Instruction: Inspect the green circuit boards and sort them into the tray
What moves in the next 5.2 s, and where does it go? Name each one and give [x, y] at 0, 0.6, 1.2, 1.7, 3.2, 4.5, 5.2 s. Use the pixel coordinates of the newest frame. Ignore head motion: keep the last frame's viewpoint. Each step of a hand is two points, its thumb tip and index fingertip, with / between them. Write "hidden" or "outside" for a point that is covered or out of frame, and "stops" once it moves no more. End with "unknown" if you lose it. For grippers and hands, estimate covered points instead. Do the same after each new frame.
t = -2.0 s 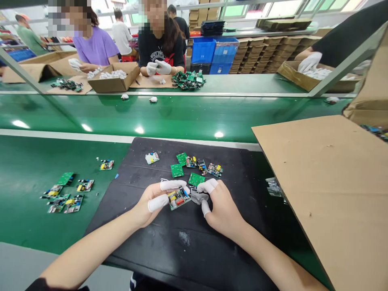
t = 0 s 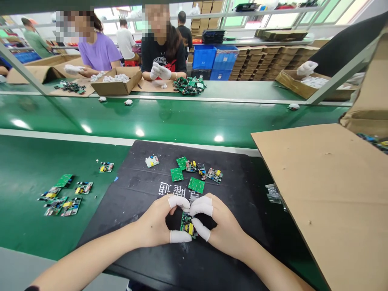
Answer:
green circuit board with yellow transformer: [189, 226] [189, 226] [188, 224] [188, 222] [188, 219] [182, 214] [177, 216]
green circuit board with yellow transformer: [196, 185] [196, 185] [196, 185] [196, 185] [196, 185] [196, 185] [206, 211]
left hand: [189, 234]/[186, 208] [191, 235]/[193, 216] [189, 233]/[188, 211] [188, 228]/[190, 210] [188, 222]/[186, 209] [179, 214]/[184, 190] [170, 214]/[180, 188]
right hand: [196, 214]/[190, 216] [195, 214]/[192, 219] [193, 217]/[188, 221] [193, 214]/[188, 216] [194, 212]/[191, 212] [196, 189]/[199, 176] [212, 204]/[190, 214]

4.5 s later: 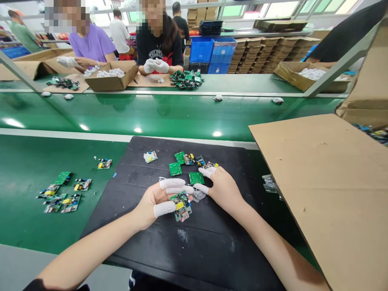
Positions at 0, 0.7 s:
green circuit board with yellow transformer: [196, 178] [204, 202]
left hand: [178, 206]/[183, 184] [169, 206]/[179, 181]
right hand: [195, 183]/[197, 170] [210, 195]/[188, 206]

